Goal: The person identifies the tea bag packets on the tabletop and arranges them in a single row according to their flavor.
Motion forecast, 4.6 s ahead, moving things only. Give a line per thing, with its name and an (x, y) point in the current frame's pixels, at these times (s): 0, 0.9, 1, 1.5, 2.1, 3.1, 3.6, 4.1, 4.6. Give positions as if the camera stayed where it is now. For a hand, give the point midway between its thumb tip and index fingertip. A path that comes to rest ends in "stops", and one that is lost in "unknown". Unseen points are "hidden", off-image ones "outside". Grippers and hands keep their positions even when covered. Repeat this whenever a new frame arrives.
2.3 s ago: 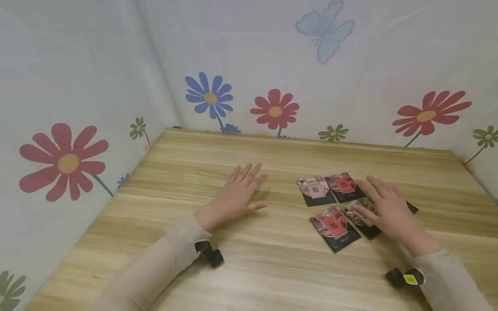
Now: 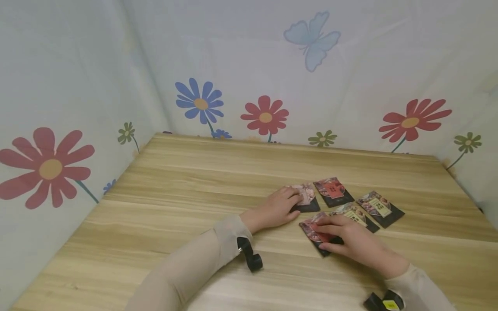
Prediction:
pink and black tea packet: (302, 198) (289, 203) (288, 203) (281, 205) (271, 209) (257, 210) (252, 210) (248, 211) (246, 211)
left hand: (296, 203) (282, 209) (281, 210) (276, 212) (265, 215) (252, 218) (246, 218) (243, 219) (241, 220)

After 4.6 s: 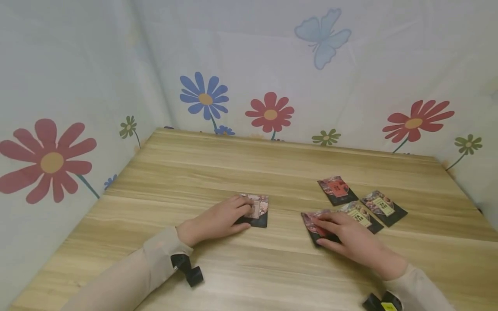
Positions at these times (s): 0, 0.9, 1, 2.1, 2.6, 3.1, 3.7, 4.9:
red and black tea packet: (321, 228) (302, 217) (298, 216) (284, 214) stops
right hand: (308, 228) (287, 218) (283, 216) (269, 214) (272, 209) (300, 196) (325, 192) (317, 188)

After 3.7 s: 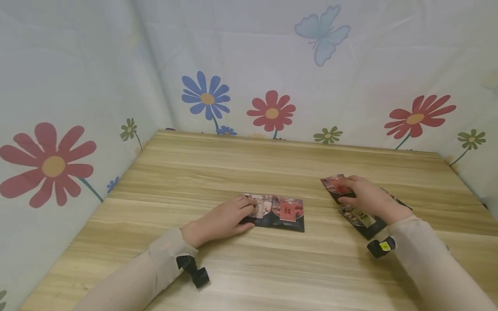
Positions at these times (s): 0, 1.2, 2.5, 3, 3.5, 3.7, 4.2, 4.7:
red and black tea packet: (341, 189) (333, 187) (320, 198) (319, 204) (319, 210) (319, 212) (319, 214) (320, 216)
right hand: (329, 190) (320, 186) (309, 201) (309, 210) (309, 218) (308, 220) (308, 222) (312, 217)

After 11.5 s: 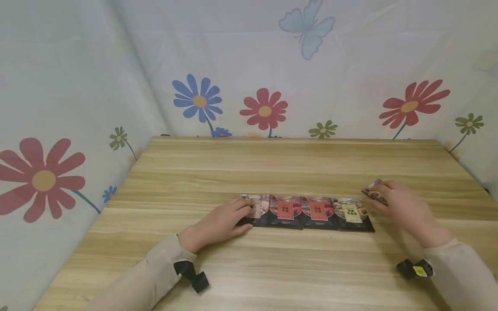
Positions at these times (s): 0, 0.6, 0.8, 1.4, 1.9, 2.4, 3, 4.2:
yellow and black tea packet: (386, 196) (386, 196) (386, 196) (386, 197) (386, 200) (386, 203) (385, 208) (384, 213)
right hand: (361, 196) (370, 192) (369, 193) (368, 195) (368, 197) (369, 200) (368, 202) (364, 206)

